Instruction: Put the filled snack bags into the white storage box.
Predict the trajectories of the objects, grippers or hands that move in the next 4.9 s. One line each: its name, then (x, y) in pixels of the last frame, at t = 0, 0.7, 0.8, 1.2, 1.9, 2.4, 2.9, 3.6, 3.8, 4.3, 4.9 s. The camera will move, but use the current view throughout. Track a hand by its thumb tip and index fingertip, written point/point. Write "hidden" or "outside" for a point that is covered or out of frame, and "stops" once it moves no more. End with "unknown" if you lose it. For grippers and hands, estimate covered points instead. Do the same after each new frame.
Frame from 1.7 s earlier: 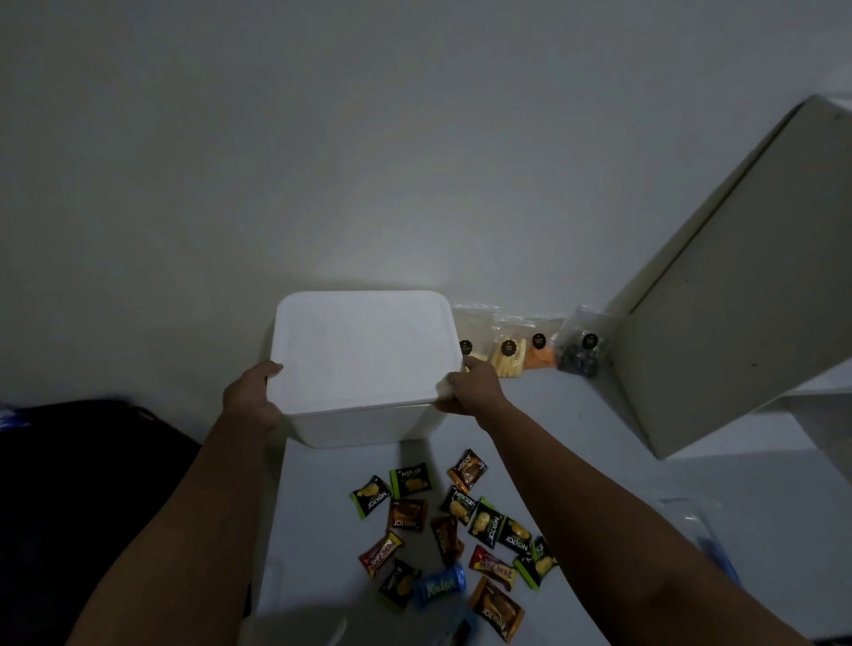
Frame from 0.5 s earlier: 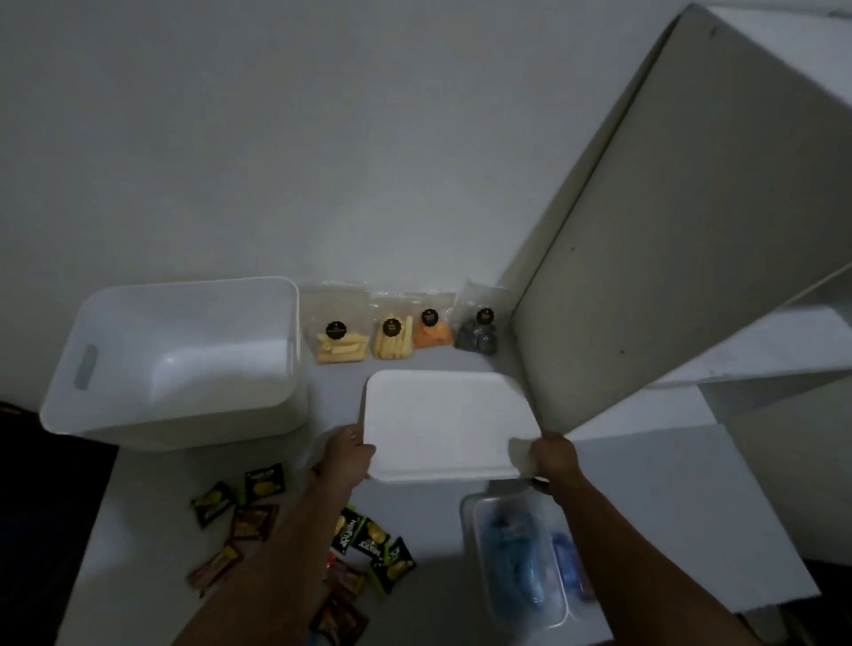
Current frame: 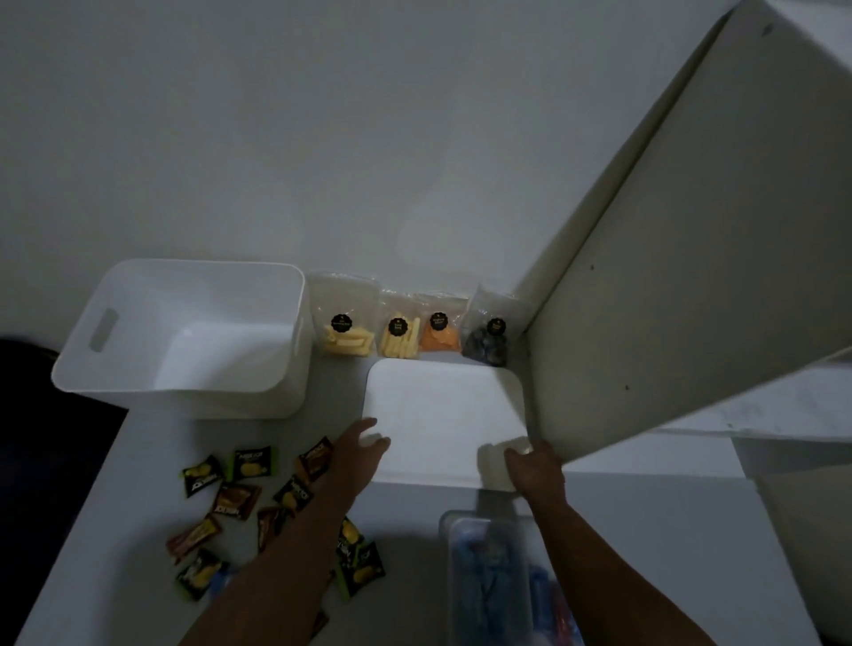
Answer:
clear bag of yellow snacks: (345, 324) (346, 322) (345, 318) (363, 323) (247, 243) (161, 300) (184, 315) (173, 319) stops
clear bag of yellow snack sticks: (399, 328) (399, 326) (398, 325) (401, 327) (326, 244) (218, 296) (231, 326) stops
left hand: (387, 441)/(378, 425) (367, 344)/(315, 332) (362, 333)/(312, 322) (342, 313)/(347, 319) (196, 226)/(201, 234) (113, 307)/(121, 311) (169, 312)/(149, 314) (259, 265)/(256, 248) (354, 295)/(350, 278) (427, 330)/(404, 314) (411, 317)/(414, 321)
right hand: (504, 454)/(526, 457) (389, 341)/(411, 343) (380, 323)/(410, 332) (412, 336)/(408, 331) (335, 247)/(346, 246) (231, 299)/(232, 287) (240, 328)/(247, 318) (289, 287)/(283, 284) (400, 311)/(398, 306) (487, 330)/(508, 330) (501, 334)/(496, 336)

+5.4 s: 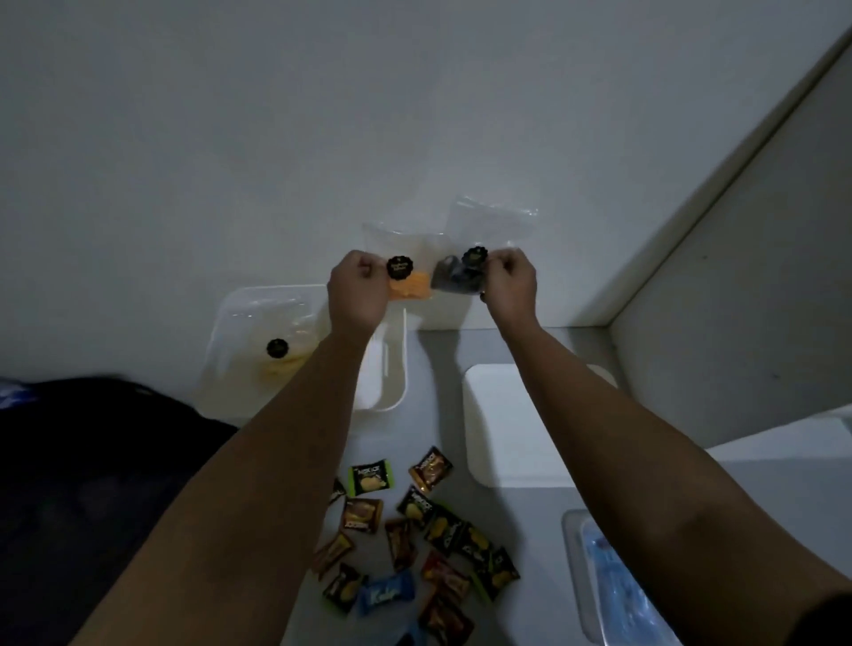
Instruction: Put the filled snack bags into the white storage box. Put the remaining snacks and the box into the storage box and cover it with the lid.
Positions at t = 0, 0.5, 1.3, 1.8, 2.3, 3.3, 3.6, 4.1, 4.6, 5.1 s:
clear bag of orange snacks: (405, 269) (309, 335) (319, 381) (311, 376) stops
clear bag of dark snacks: (469, 260) (354, 315) (350, 359) (374, 372) (374, 372) (374, 372) (374, 372) hidden hidden hidden
clear container with blue and red snacks: hidden hidden hidden hidden (704, 591) (645, 596) (637, 575) (434, 365) (344, 356) (353, 357)
clear container with light blue snacks: (615, 586) (615, 586) (615, 586) (615, 586) (615, 586) (654, 637) (661, 624) (438, 401) (336, 382) hidden
left hand: (374, 267)/(382, 268) (276, 333)/(282, 337) (291, 344)/(277, 339) (475, 411)/(476, 395) (597, 607)/(571, 568) (634, 634)/(588, 591) (638, 622)/(609, 592) (415, 382)/(412, 385) (321, 360)/(319, 373) (334, 402)/(324, 403)
right hand: (492, 262)/(483, 266) (371, 300)/(373, 306) (363, 337)/(372, 335) (552, 451)/(538, 441) (712, 588)/(737, 595) (685, 620)/(680, 578) (663, 570)/(654, 545) (469, 355)/(493, 301) (348, 357)/(367, 344) (345, 388)/(379, 344)

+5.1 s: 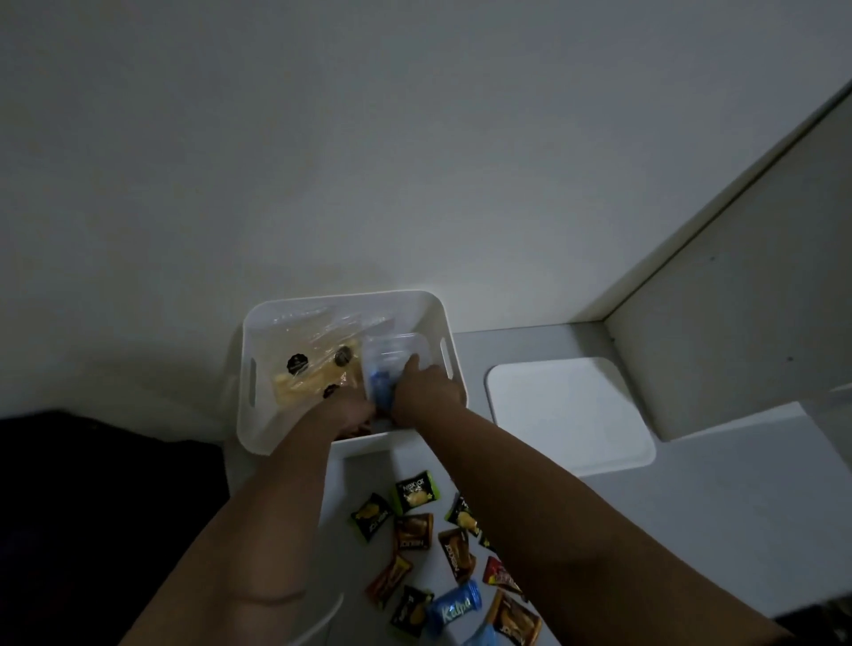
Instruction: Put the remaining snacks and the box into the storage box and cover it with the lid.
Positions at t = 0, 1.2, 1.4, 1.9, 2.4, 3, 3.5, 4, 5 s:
clear container with blue and red snacks: (393, 369) (405, 382) stops
handful of blue and mixed snack packets: (434, 606) (444, 607) (443, 598) (442, 579) (438, 564) (450, 570) (450, 575) (366, 403) (303, 419)
handful of red, brown and green snack packets: (507, 597) (499, 578) (487, 569) (485, 573) (494, 561) (492, 547) (508, 535) (436, 372) (348, 417)
handful of brown and black snack packets: (461, 533) (461, 533) (461, 533) (461, 533) (461, 533) (461, 533) (461, 533) (461, 533) (457, 506)
left hand: (377, 419)/(369, 421) outside/(434, 568) (476, 624)/(457, 571) (460, 606)/(449, 575) (457, 601)/(446, 562) (465, 609)/(456, 579) (473, 611)/(459, 589) (389, 448)/(364, 422) (414, 542)/(394, 493)
right hand: (390, 403)/(417, 353) outside/(501, 541) (486, 631)/(476, 560) (489, 588)/(490, 577) (499, 578)/(497, 561) (499, 576)/(496, 558) (517, 562)/(516, 554) (434, 402)/(440, 392) (485, 454)/(486, 441)

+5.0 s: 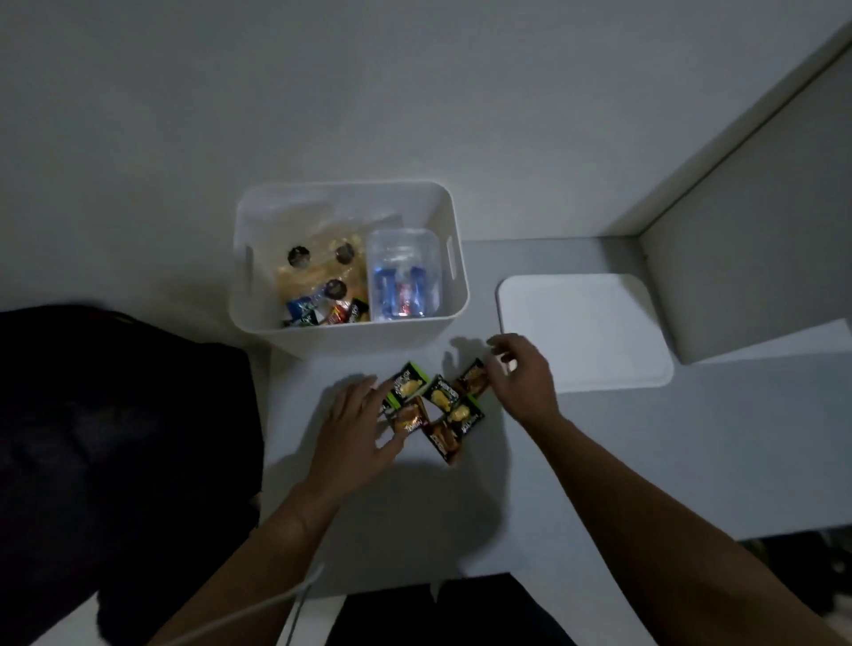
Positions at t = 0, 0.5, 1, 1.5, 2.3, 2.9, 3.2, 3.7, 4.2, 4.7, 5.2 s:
white storage box lid: (586, 330) (586, 330) (586, 330) (586, 330) (586, 330) (585, 330) (587, 339) (609, 287) (456, 234) (352, 246) (349, 253)
handful of green-black and brown snack packets: (403, 398) (406, 400) (420, 407) (364, 228) (299, 310) (299, 310) (299, 310) (299, 310) hidden hidden hidden
handful of brown and black snack packets: (455, 406) (448, 406) (468, 395) (456, 221) (395, 277) (363, 307) (363, 307) (363, 307) hidden hidden hidden
left hand: (405, 429)/(390, 385) (415, 413)/(411, 398) (427, 424)/(420, 415) (374, 248)/(363, 235) (412, 226)/(415, 210) (583, 356)/(520, 347) (567, 333)/(512, 349) (558, 290)/(547, 292) (360, 239)/(353, 236) (234, 263)/(241, 248) (230, 275)/(240, 263)
right hand: (485, 354)/(488, 342) (436, 418)/(442, 402) (453, 408)/(465, 396) (439, 240)/(448, 227) (472, 237)/(467, 227) (624, 350)/(648, 336) (631, 341)/(663, 333) (690, 283)/(686, 294) (571, 240)/(555, 238) (467, 263)/(453, 244) (458, 263)/(454, 241)

